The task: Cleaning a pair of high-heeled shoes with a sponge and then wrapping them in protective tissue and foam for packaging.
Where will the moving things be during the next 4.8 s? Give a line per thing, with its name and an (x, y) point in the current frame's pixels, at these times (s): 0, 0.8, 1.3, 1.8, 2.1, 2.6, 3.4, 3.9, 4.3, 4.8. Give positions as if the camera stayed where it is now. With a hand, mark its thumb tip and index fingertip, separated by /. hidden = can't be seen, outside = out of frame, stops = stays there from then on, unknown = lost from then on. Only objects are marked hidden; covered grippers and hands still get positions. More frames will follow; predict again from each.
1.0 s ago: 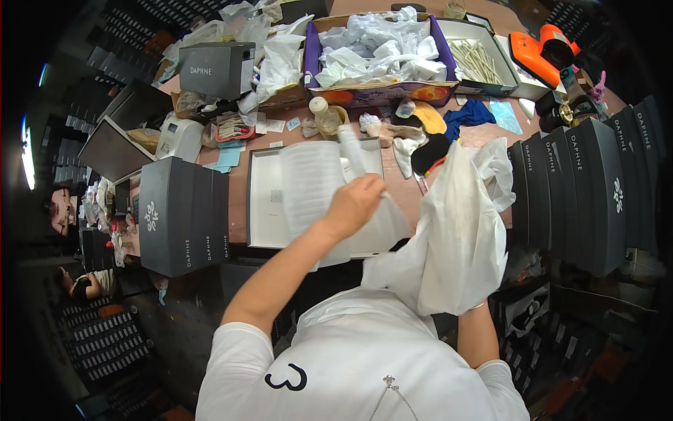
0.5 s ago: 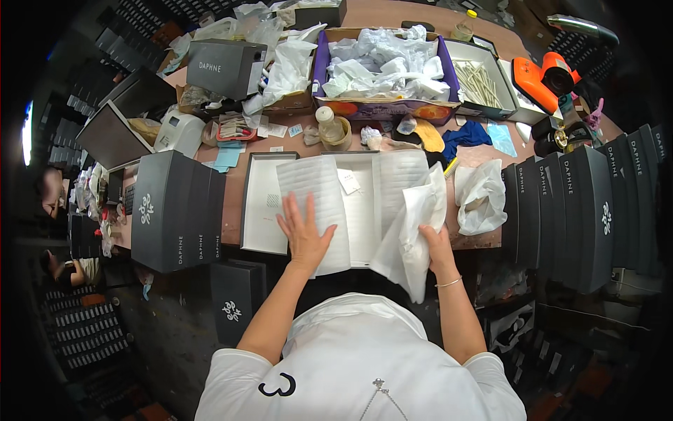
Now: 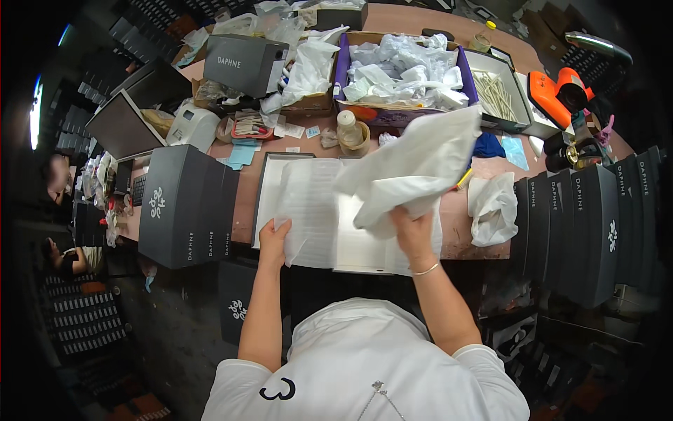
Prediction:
shoe wrapped in white tissue bag: (412, 168) (374, 212) hidden hidden hidden hidden hidden hidden hidden hidden
white tissue shoe bag: (493, 208) (493, 208) (495, 211) (488, 220) (476, 242) (424, 221) (372, 213) (329, 210) (314, 234) (364, 221)
beige high-heeled shoe: hidden hidden hidden hidden hidden hidden hidden hidden (342, 194) (319, 220)
white foam wrapping sheet: (324, 213) (395, 208) (397, 212) (399, 204) stops
left hand: (290, 221)/(290, 215) (334, 244)/(330, 221) (382, 231)/(383, 210) (435, 207)/(451, 225) (417, 240)/(435, 249) (390, 241)/(415, 236) (360, 224)/(371, 210) (272, 197)/(285, 187) (292, 213)/(307, 200) (321, 233)/(324, 219)
right hand: (390, 209)/(393, 196) (376, 230)/(394, 205) (501, 229)/(520, 213) (492, 243)/(486, 225) (446, 289)/(448, 275) (393, 316)/(390, 308) (398, 303)/(391, 288) (401, 289)/(405, 276) (376, 275)/(383, 269) (373, 281)/(373, 269)

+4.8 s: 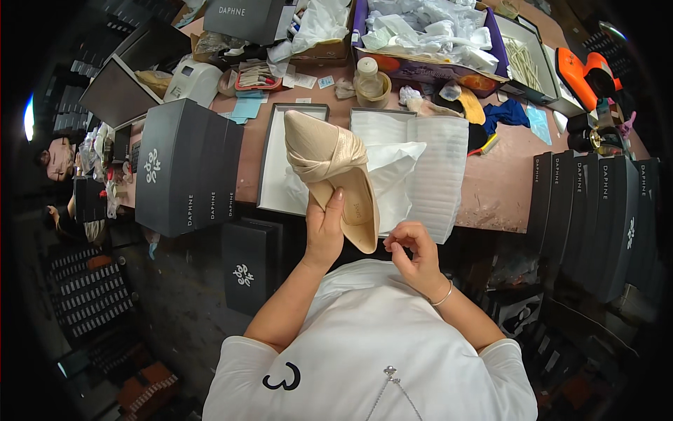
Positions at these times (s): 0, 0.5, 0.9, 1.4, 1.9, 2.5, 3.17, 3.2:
white tissue shoe bag: (387, 179) (308, 160) (302, 156) (297, 165) stops
beige high-heeled shoe: (334, 177) (349, 148) (332, 122) (320, 145) (294, 248) (306, 212) (332, 226) (334, 234)
small white cleaning cloth: hidden hidden hidden hidden (460, 108) (446, 130) (464, 126) (462, 133)
left hand: (337, 192)/(339, 176) (338, 200)/(328, 173) (294, 173)/(291, 167) (316, 179)/(333, 186) (313, 203)/(345, 197) (330, 180)/(356, 182) (362, 174)/(389, 179) (366, 175)/(393, 180)
right hand: (392, 248)/(394, 234) (376, 205)/(369, 175) (364, 170)/(353, 143) (367, 188)/(352, 156) (351, 215)/(327, 184) (442, 145)/(445, 141) (480, 114)/(475, 110) (474, 118)/(468, 114)

